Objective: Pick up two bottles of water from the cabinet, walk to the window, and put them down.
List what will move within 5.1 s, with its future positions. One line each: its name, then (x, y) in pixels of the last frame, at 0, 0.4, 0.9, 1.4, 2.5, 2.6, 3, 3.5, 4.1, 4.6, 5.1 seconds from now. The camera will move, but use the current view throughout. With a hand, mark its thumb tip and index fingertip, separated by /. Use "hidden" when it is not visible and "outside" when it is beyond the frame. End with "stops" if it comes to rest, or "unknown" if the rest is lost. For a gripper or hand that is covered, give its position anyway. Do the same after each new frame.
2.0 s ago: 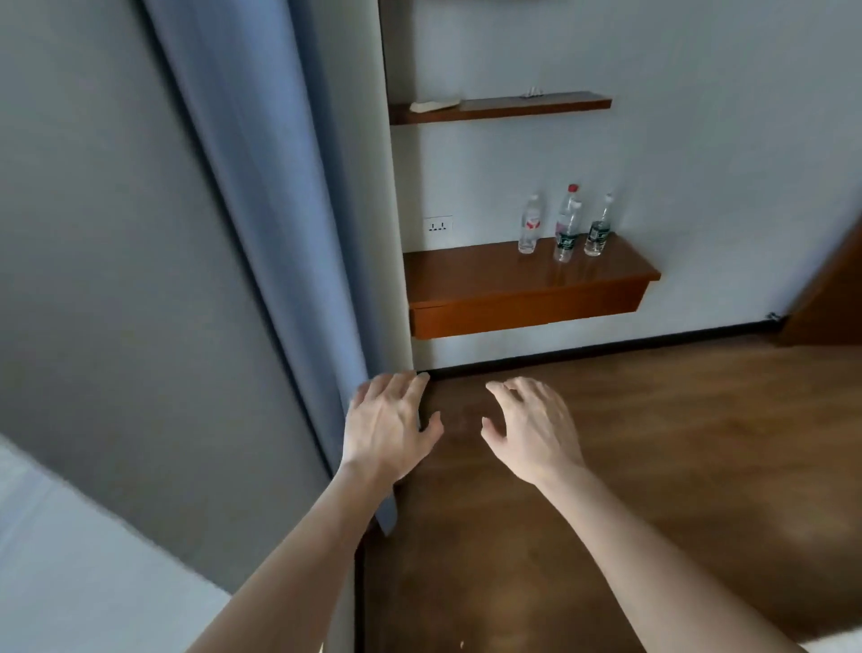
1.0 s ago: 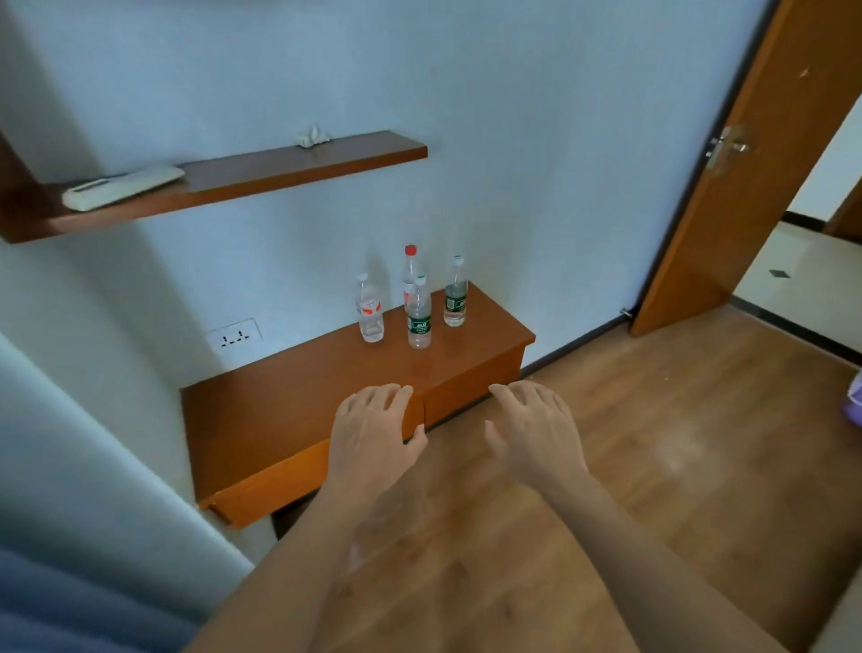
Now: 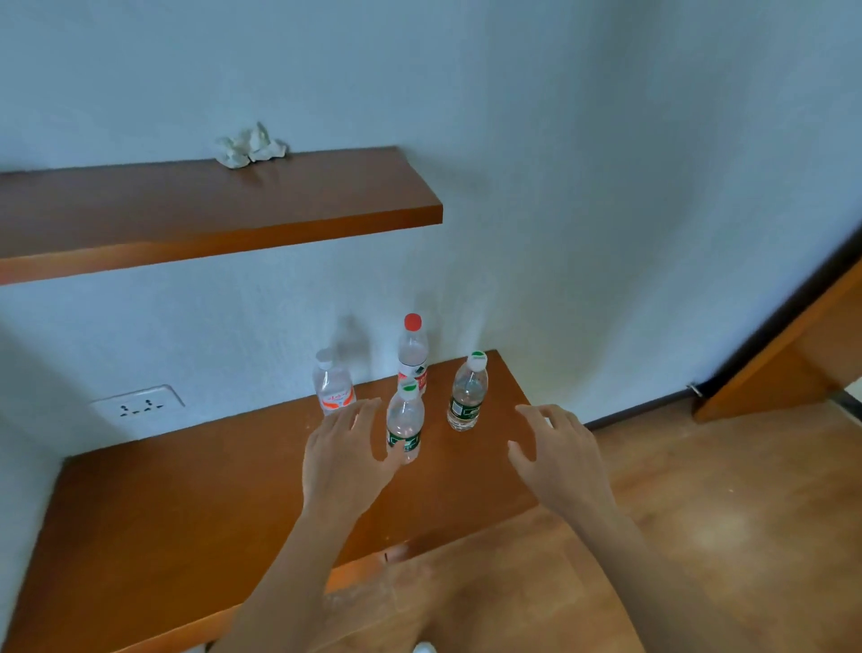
green-label water bottle: (404, 421) (404, 421) (402, 419) (409, 409) (297, 494) (276, 572) outside hidden hidden hidden hidden
green-label water bottle: (467, 393) (467, 393) (467, 391) (465, 381) (373, 399) (355, 441) outside hidden hidden hidden hidden
left hand: (406, 444)/(376, 402) (423, 437)/(379, 399) (437, 428)/(390, 395) (439, 408)/(403, 392) (344, 456)/(274, 464) (323, 520)/(251, 545) outside unknown
right hand: (508, 441)/(520, 405) (482, 409)/(500, 370) (457, 413)/(466, 374) (451, 403)/(460, 370) (364, 438)/(342, 380) (351, 485)/(320, 426) outside unknown

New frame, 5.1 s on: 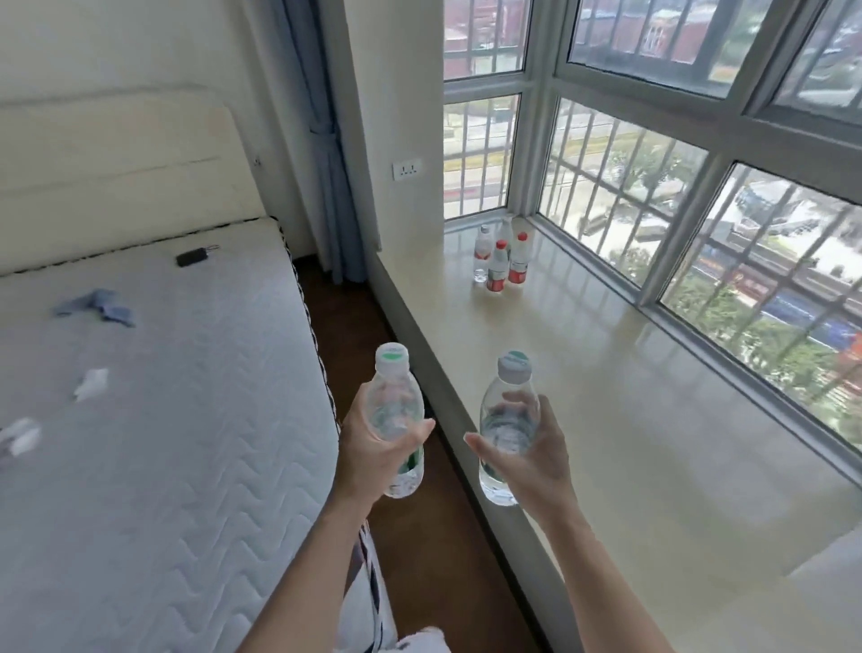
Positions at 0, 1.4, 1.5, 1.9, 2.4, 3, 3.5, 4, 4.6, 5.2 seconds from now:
green-label water bottle: (396, 419) (345, 184) (356, 174) (398, 142) (463, 158) (518, 239) (539, 260) (539, 268) stops
green-label water bottle: (508, 428) (391, 186) (399, 175) (431, 145) (482, 162) (535, 245) (557, 274) (553, 282) stops
left hand: (431, 426)/(402, 391) (366, 209)/(351, 189) (375, 199)/(361, 181) (415, 172)/(406, 152) (472, 194)/(477, 184) (519, 271)/(521, 265) (545, 286)/(543, 275) (541, 295)/(540, 282) (538, 298)/(537, 286) (519, 301)/(519, 287)
right hand: (464, 441)/(504, 403) (380, 209)/(397, 195) (388, 198)/(405, 185) (420, 170)/(439, 160) (478, 195)/(500, 190) (523, 276)/(543, 273) (546, 294)/(562, 297) (539, 301)/(559, 305) (539, 303)/(559, 307) (535, 311)/(561, 315)

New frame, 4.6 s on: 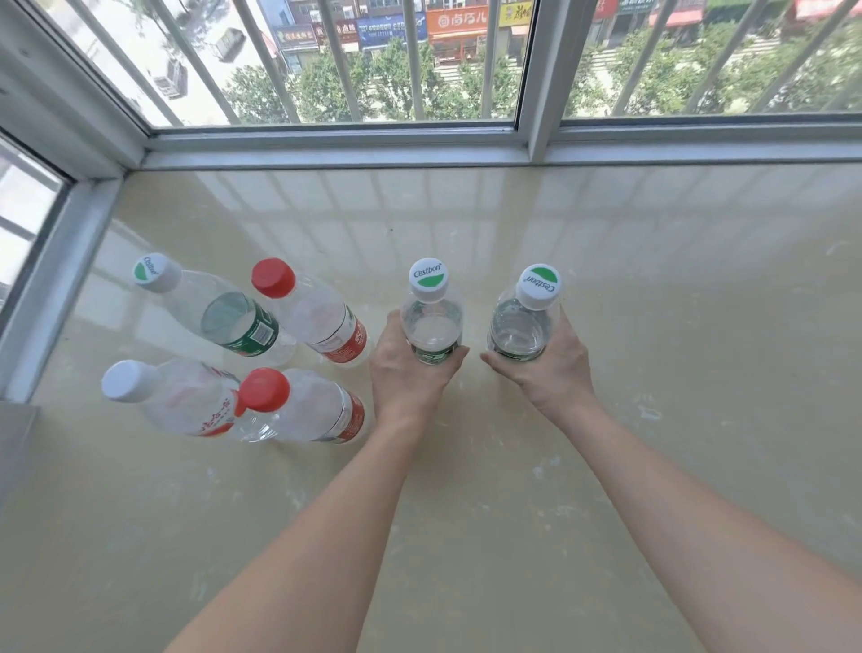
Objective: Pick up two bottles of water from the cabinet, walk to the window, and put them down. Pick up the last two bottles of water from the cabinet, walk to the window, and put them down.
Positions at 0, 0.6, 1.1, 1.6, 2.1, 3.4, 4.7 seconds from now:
left hand: (466, 348)/(424, 322) (465, 418)/(402, 371) outside/(468, 491) unknown
right hand: (480, 357)/(519, 318) (525, 402)/(562, 340) (742, 652)/(732, 495) unknown

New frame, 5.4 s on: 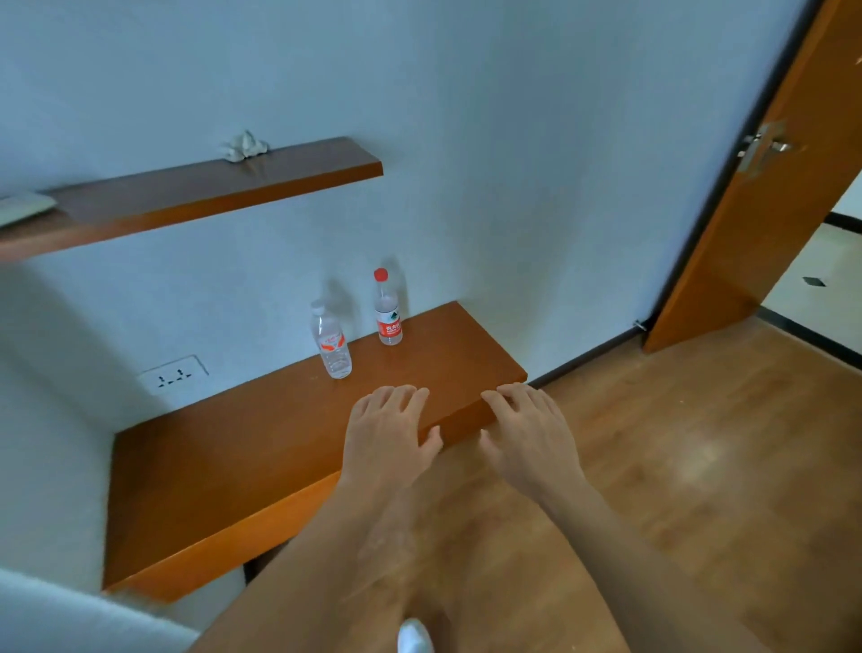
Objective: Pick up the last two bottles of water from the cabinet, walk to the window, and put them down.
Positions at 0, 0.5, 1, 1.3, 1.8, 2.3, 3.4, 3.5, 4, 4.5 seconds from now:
white-cap red-label water bottle: (330, 341) (330, 341) (330, 341) (330, 341) (325, 340) (331, 321) (263, 452) (261, 514) outside hidden
red-cap water bottle: (387, 308) (387, 308) (387, 308) (387, 308) (384, 308) (387, 302) (293, 393) (279, 432) outside hidden
left hand: (439, 422)/(425, 388) (402, 332)/(388, 313) (371, 362)/(353, 350) (349, 362)/(316, 355) (351, 334)/(316, 331) (354, 312)/(330, 309) (289, 411)/(256, 438) (289, 467)/(258, 498) outside unknown
right hand: (475, 433)/(485, 398) (423, 342)/(426, 318) (408, 330)/(409, 312) (396, 326)/(402, 306) (375, 323)/(383, 305) (372, 305)/(383, 285) (296, 418)/(268, 386) (292, 461)/(252, 434) outside unknown

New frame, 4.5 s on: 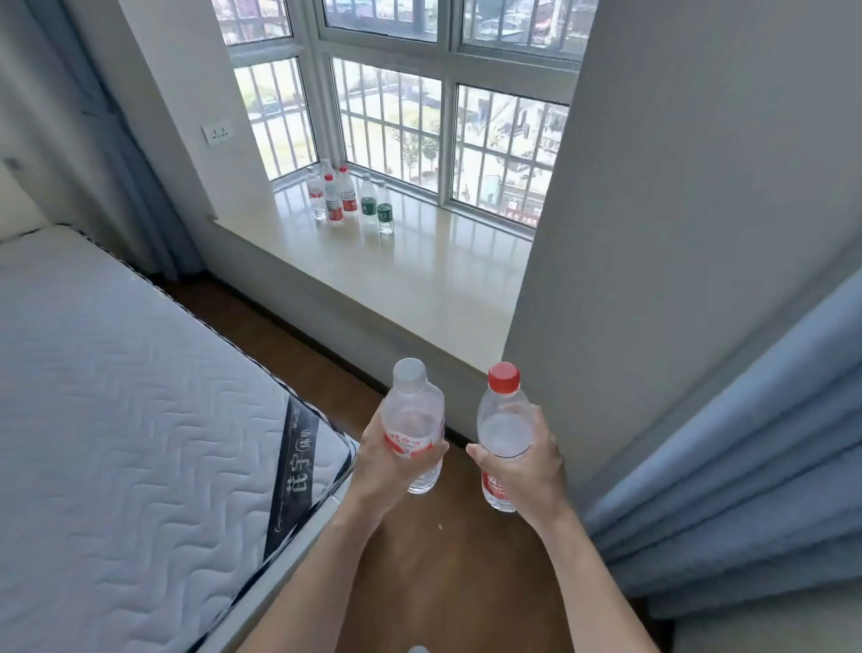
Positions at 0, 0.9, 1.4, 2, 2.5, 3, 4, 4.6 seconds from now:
white-cap red-label water bottle: (414, 425) (338, 235) (281, 209) (171, 175) (166, 149) (208, 115) (321, 159) (352, 200)
red-cap water bottle: (504, 435) (392, 227) (336, 205) (231, 167) (208, 144) (242, 114) (349, 176) (375, 213)
left hand: (448, 448)/(417, 409) (361, 248)/(334, 226) (307, 216)/(281, 206) (195, 184)/(178, 178) (188, 160)/(168, 147) (225, 128)/(216, 118) (323, 171)/(328, 171) (355, 210)/(357, 208)
right hand: (467, 454)/(503, 417) (378, 245)/(389, 226) (327, 223)/(331, 206) (222, 182)/(231, 175) (200, 157)/(209, 150) (235, 127)/(247, 120) (336, 179)/(351, 175) (360, 210)/(379, 215)

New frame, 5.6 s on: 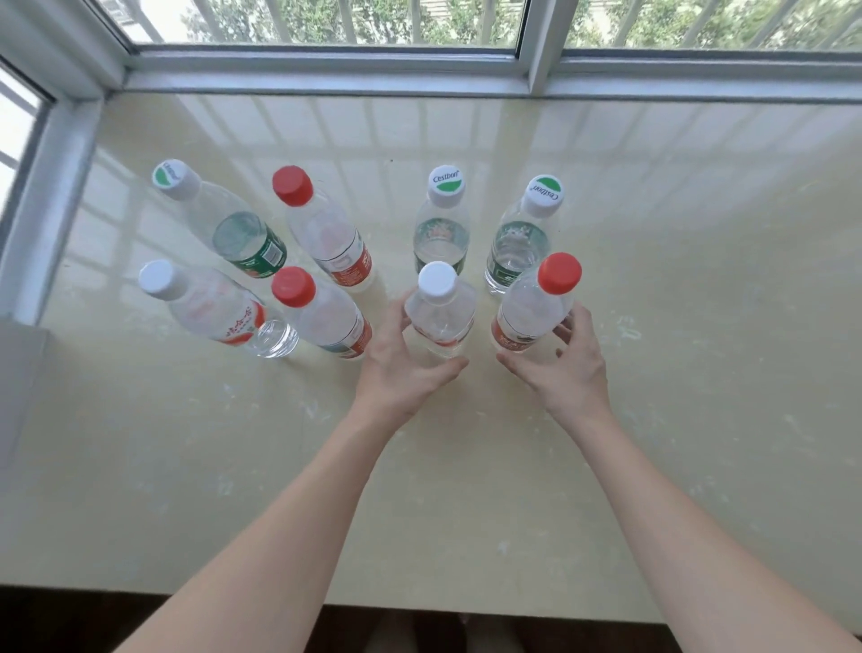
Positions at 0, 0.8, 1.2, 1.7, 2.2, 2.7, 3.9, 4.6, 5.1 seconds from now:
red-cap water bottle: (323, 314) (323, 314) (329, 310) (332, 304) (338, 303) (346, 305) (360, 305) (349, 316) (352, 320)
left hand: (467, 360)/(426, 298) (344, 365)/(284, 318) (349, 340)/(290, 292) (353, 338)/(318, 295) (358, 339)/(326, 300) (355, 394)/(315, 343) (250, 356)/(248, 316) (239, 360)/(238, 309) (209, 280)/(193, 226)
right hand: (497, 357)/(550, 306) (390, 336)/(479, 301) (400, 304)/(480, 286) (390, 339)/(461, 306) (401, 342)/(449, 315) (402, 394)/(463, 362) (327, 349)/(364, 328) (332, 371)/(353, 336) (381, 347)/(378, 303)

